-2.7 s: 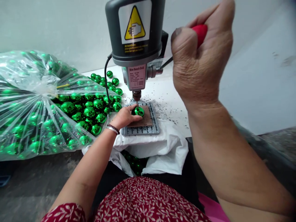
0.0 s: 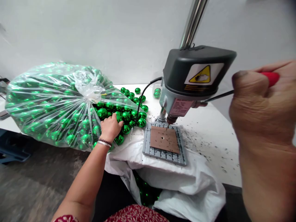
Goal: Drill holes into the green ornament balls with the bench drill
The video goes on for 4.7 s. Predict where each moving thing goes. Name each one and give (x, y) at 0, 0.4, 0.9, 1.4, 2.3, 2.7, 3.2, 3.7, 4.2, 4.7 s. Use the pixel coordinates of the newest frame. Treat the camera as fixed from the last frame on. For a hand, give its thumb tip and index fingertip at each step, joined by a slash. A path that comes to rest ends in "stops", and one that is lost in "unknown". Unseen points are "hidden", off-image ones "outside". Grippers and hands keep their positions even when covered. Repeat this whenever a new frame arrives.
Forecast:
drill feed lever with red knob: (269, 79) (269, 79) (266, 81) (267, 81) (270, 80) (270, 80) (272, 93) (265, 112) (252, 126) (250, 129)
shiny green ornament ball: (117, 118) (143, 129) (154, 133) (160, 134) (159, 132) (163, 134) stops
left hand: (123, 122)/(116, 116) (143, 129)/(143, 121) (156, 132)/(154, 125) (163, 138)/(163, 129) (161, 138)/(159, 125) (165, 140)/(165, 126) (169, 141)/(165, 128) stops
right hand: (243, 74)/(243, 75) (243, 73)/(244, 78) (242, 73)/(250, 77) (249, 73)/(252, 76) (255, 74)/(257, 76) (249, 74)/(257, 76) (248, 84)/(255, 88) (243, 103)/(243, 106) (233, 117)/(236, 118) (235, 118)/(236, 119)

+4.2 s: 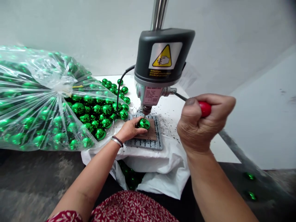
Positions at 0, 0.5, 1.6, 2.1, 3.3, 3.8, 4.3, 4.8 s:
drill feed lever with red knob: (204, 109) (202, 112) (218, 68) (217, 72) (218, 72) stops
shiny green ornament ball: hidden hidden (124, 116) (129, 127) (129, 117) (134, 121) (140, 121) (139, 121)
left hand: (146, 132)/(145, 118) (147, 132)/(145, 119) (125, 121)/(125, 112) (130, 127)/(129, 120) (129, 112)/(130, 110) (139, 122)/(137, 116) (143, 124)/(139, 116) (143, 122)/(139, 115)
right hand: (191, 102)/(193, 103) (192, 103)/(193, 104) (201, 60)/(200, 66) (201, 65)/(199, 68) (204, 63)/(206, 70) (200, 64)/(206, 70) (206, 63)/(211, 69) (208, 64)/(214, 68)

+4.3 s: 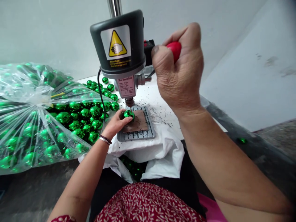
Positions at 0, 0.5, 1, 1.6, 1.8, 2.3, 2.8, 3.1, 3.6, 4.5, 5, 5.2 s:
drill feed lever with red knob: (173, 51) (173, 51) (173, 51) (174, 64) (174, 75) (170, 92) (174, 62) (174, 46) (175, 48) (171, 49) stops
shiny green ornament ball: (129, 116) (129, 116) (131, 116) (133, 118) (132, 118) (133, 119) (132, 119) (128, 135) hidden hidden hidden hidden
shiny green ornament ball: hidden hidden hidden hidden hidden hidden hidden hidden (93, 111) (118, 122) (126, 119) (127, 118)
left hand: (132, 118)/(128, 111) (132, 115)/(128, 111) (133, 120)/(130, 111) (136, 123)/(132, 112) (137, 124)/(134, 112) (137, 124)/(133, 113) (137, 125)/(134, 114) (132, 145)/(132, 130) (96, 116)/(94, 107) (123, 124)/(119, 114) (129, 123)/(125, 115) (130, 122)/(126, 114)
right hand: (159, 45)/(166, 50) (161, 45)/(168, 48) (157, 47)/(169, 47) (159, 60)/(166, 63) (160, 72)/(165, 73) (158, 86)/(163, 87) (157, 65)/(161, 67) (157, 44)/(160, 49) (156, 49)/(161, 47) (153, 45)/(161, 49) (154, 43)/(160, 48) (153, 43)/(162, 47)

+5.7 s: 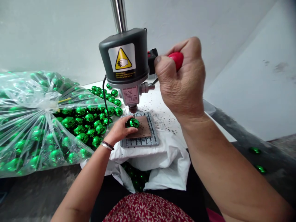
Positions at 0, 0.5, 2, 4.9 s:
drill feed lever with red knob: (175, 61) (176, 60) (180, 84) (164, 47)
shiny green ornament ball: (133, 124) (130, 122) (137, 124) (134, 116)
left hand: (136, 129)/(133, 117) (134, 124)/(130, 117) (140, 131)/(136, 119) (103, 116)/(109, 111)
right hand: (157, 57)/(167, 59) (159, 59)/(169, 59) (163, 80)/(168, 81) (140, 53)/(139, 58)

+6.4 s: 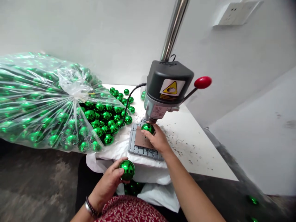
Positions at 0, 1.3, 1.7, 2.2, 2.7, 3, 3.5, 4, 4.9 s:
shiny green ornament ball: (148, 129) (149, 130) (147, 131) (147, 131) (147, 131) (144, 133) (145, 134) (147, 134) (139, 152)
shiny green ornament ball: (127, 170) (123, 171) (123, 171) (126, 172) (125, 173) (126, 173) (126, 174) (127, 173) (120, 166)
left hand: (124, 167)/(128, 158) (121, 169)/(125, 158) (122, 170)/(125, 160) (125, 171)/(127, 161) (124, 171)/(127, 161) (125, 172)/(128, 161) (125, 172)/(128, 162) (126, 172)/(129, 162) (118, 163)/(121, 156)
right hand: (142, 129)/(147, 123) (147, 137)/(157, 128) (159, 134)/(161, 134) (166, 136)/(162, 135) (163, 134)/(161, 132) (157, 132)/(154, 128) (154, 133)/(154, 127) (146, 137)/(152, 127) (138, 159)/(143, 145)

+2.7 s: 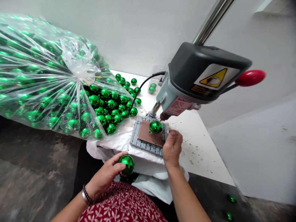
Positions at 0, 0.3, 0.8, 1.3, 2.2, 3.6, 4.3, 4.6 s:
shiny green ornament ball: (156, 127) (153, 128) (153, 129) (155, 129) (145, 147) (132, 174) hidden hidden
shiny green ornament ball: (126, 165) (127, 165) (127, 166) (128, 165) (122, 158) (119, 155) (138, 159) (139, 159)
left hand: (126, 163)/(128, 153) (127, 164)/(129, 153) (127, 165)/(129, 154) (128, 164)/(130, 154) (121, 156)/(123, 147) (116, 152)/(119, 147) (138, 162)/(139, 150) (145, 168)/(144, 153)
right hand: (172, 132)/(167, 129) (165, 129)/(160, 124) (161, 129)/(160, 123) (152, 132)/(159, 122) (140, 152)/(147, 140) (135, 168)/(136, 165) (135, 167)/(139, 150) (142, 166)/(141, 150)

